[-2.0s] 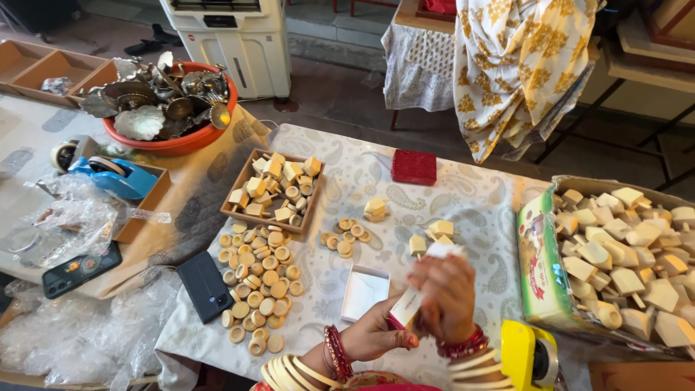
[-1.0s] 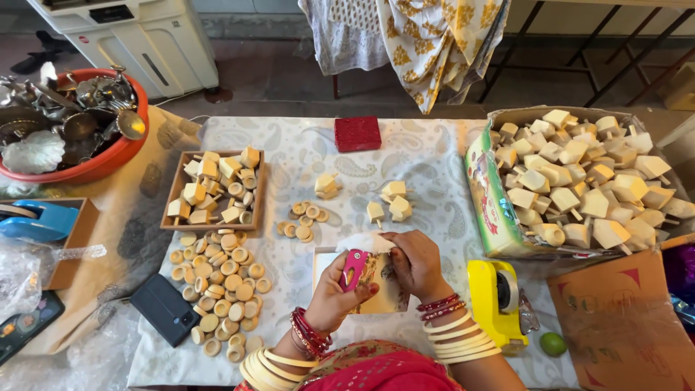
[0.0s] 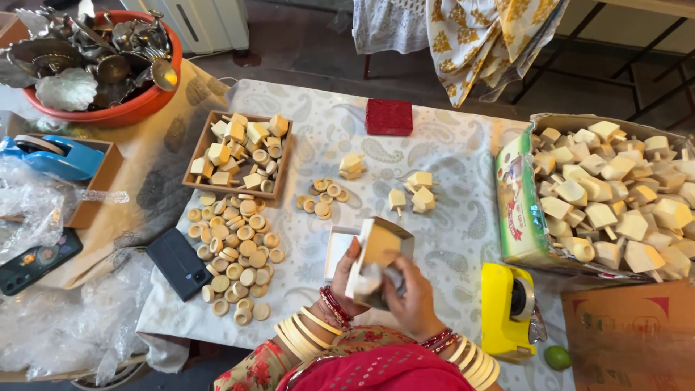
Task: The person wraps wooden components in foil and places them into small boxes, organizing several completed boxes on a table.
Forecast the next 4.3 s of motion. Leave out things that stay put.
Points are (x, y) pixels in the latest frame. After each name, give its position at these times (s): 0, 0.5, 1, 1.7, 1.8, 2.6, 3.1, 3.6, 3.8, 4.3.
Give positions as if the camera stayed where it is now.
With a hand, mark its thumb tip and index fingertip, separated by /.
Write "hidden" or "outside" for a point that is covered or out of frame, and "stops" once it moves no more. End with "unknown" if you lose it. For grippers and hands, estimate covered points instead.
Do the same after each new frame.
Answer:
printed cream and red box lid: (380, 258) (386, 272) (400, 251) (412, 259) stops
white wiping cloth: (380, 282) (397, 254) (424, 269) hidden hidden (459, 290) stops
wooden spinning top: (424, 200) (424, 200) (424, 200) (424, 200) (414, 194) (346, 238) (352, 239) stops
wooden spinning top: (397, 199) (397, 199) (397, 199) (397, 199) (397, 199) (397, 199) (391, 206) (339, 257) (339, 263) (336, 268)
left hand: (352, 238)/(387, 244) (379, 253)/(391, 255) (381, 238)/(388, 231) (323, 258)/(308, 245) (336, 280)/(319, 250) (341, 287)/(334, 261) (342, 287)/(335, 259) (340, 286)/(323, 253) (341, 290)/(328, 258) (338, 286)/(332, 264)
right hand: (385, 277)/(387, 255) (399, 255)/(400, 244) (424, 269)/(424, 263) (417, 213)/(434, 192) (414, 207)/(432, 190) (354, 249)/(354, 234) (394, 211)/(394, 202) (339, 260)/(345, 246) (344, 265)/(345, 255) (395, 203)/(400, 186)

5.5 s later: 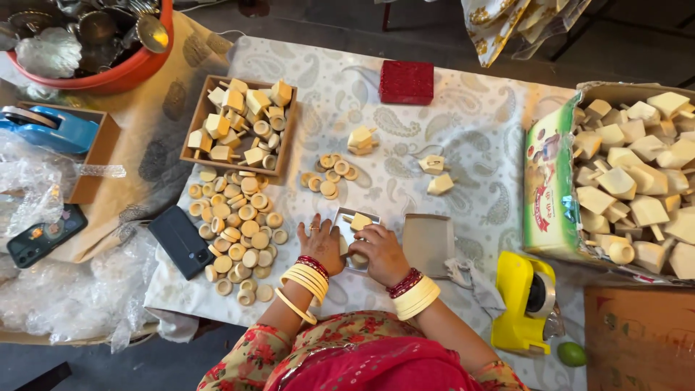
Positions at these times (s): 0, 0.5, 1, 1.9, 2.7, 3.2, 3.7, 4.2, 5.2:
left hand: (344, 257)/(332, 230) (337, 254)/(338, 228) (332, 249)/(345, 228) (347, 252)/(325, 239) (354, 269)/(334, 231) (357, 277)/(333, 233) (357, 277)/(342, 237) (359, 275)/(346, 240) (363, 278)/(355, 244)
right hand: (363, 255)/(352, 251) (353, 265)/(348, 250) (352, 264)/(351, 247) (353, 262)/(355, 240) (351, 262)/(348, 238) (345, 260)/(347, 240) (347, 248)/(349, 229) (359, 234)/(358, 219) (342, 202)/(333, 185)

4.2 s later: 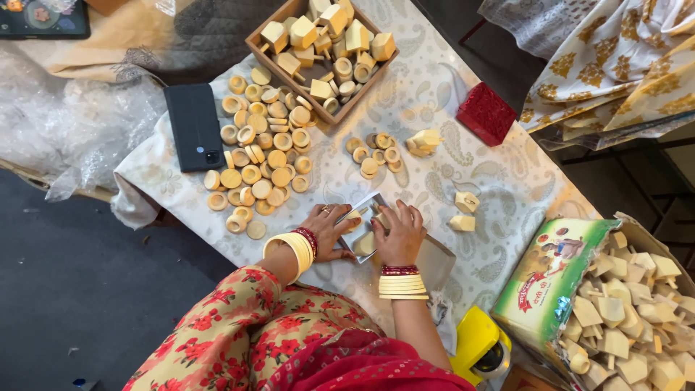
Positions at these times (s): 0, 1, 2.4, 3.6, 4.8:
small round wooden disc: (369, 167) (374, 170) (376, 180) stops
left hand: (352, 257)/(356, 218) (357, 263)/(367, 228) (355, 260)/(363, 226) stops
right hand: (375, 222)/(382, 207) (375, 182)/(379, 163) (372, 221)/(369, 212) (374, 221)/(370, 218) (381, 216)/(380, 204)

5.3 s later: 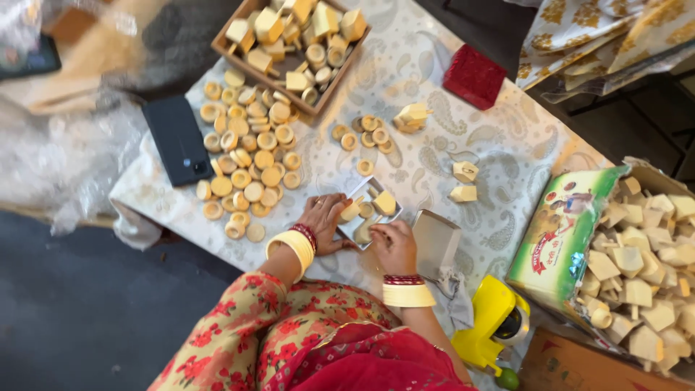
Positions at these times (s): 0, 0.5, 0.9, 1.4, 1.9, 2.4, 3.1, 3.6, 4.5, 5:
printed cream and red box lid: (437, 244) (437, 244) (450, 222) (373, 219) (413, 213) (387, 221) (377, 219) (387, 226) (390, 229) (396, 225)
white wiping cloth: (456, 299) (456, 299) (456, 299) (456, 299) (456, 299) (456, 299) (456, 299) (456, 299) (442, 262) (395, 213)
wooden spinning top: (366, 231) (439, 249) (439, 249) hidden hidden hidden hidden hidden hidden hidden
left hand: (353, 245)/(349, 198) (347, 241)/(341, 217) (345, 241)/(339, 209) (350, 220)/(344, 197) (376, 200)/(392, 196) (349, 216)/(369, 202) (355, 256)/(368, 198) (330, 196)/(327, 176) (360, 246)/(363, 196) (364, 244)/(369, 183)
right hand: (375, 232)/(376, 227) (413, 269)/(427, 257) (438, 259)/(441, 253) (420, 273)/(430, 262) (423, 256)/(447, 237) (385, 244)/(400, 220) (371, 241)/(384, 218) (395, 239)/(407, 232) (441, 276)/(439, 267) (379, 236)/(369, 223)

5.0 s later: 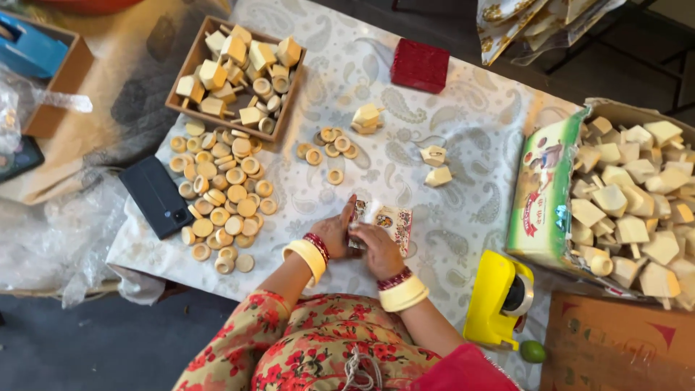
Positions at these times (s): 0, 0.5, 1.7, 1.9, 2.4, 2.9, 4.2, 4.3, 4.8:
printed cream and red box lid: (383, 226) (376, 232) (380, 228) (368, 225) (376, 226) (376, 228) (381, 232) (379, 233) (380, 222)
white wiping cloth: (369, 215) (362, 218) (413, 219) (365, 203) (407, 205) (393, 259) (389, 279) (406, 267) (361, 209)
left hand: (358, 251)/(348, 192) (350, 257)/(359, 196) (353, 254)/(360, 199) (357, 257)/(356, 198) (353, 254)/(355, 200) (353, 256)/(348, 208) (367, 255)/(380, 205) (370, 256)/(379, 205) (354, 247)/(360, 195)
right hand: (371, 240)/(357, 230) (372, 222)/(369, 211) (419, 221)/(414, 213) (376, 205)/(369, 196) (408, 212)/(409, 201) (393, 262)/(402, 255) (392, 284)/(393, 275) (409, 277)/(408, 268) (367, 231)/(357, 209)

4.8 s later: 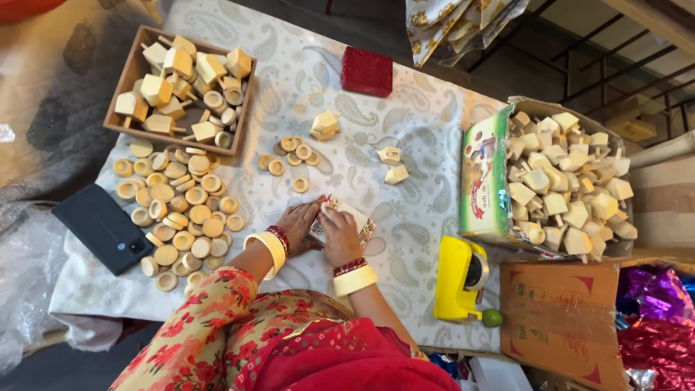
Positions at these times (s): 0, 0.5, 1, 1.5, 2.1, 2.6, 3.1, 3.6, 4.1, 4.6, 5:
printed cream and red box lid: (344, 222) (338, 228) (336, 222) (329, 222) (338, 220) stops
white wiping cloth: (326, 211) (383, 280) (401, 276) (422, 273) (422, 273) (422, 273) (422, 273) (422, 273) hidden hidden hidden
blue and silver foil sheet: (445, 364) (445, 364) (445, 364) (445, 364) (445, 364) (445, 364) (444, 360) (469, 370) (424, 262) (360, 242) (363, 233)
left hand: (319, 249)/(321, 197) (323, 253)/(326, 207) (366, 244)/(367, 206) (361, 235)/(353, 202) (360, 233)/(354, 201) (368, 241)/(364, 210) (370, 236)/(363, 208) (368, 236)/(367, 203) (398, 270)/(401, 244) (330, 208)/(328, 221) (345, 248)/(358, 237)
right hand: (332, 232)/(321, 211) (391, 284)/(383, 269) (382, 288)/(391, 274) (491, 280)/(496, 268) outside (477, 364)/(474, 360) (450, 371)/(478, 362) outside/(504, 380) (388, 280)/(391, 257) (364, 248)/(378, 219) (361, 253)/(374, 228)

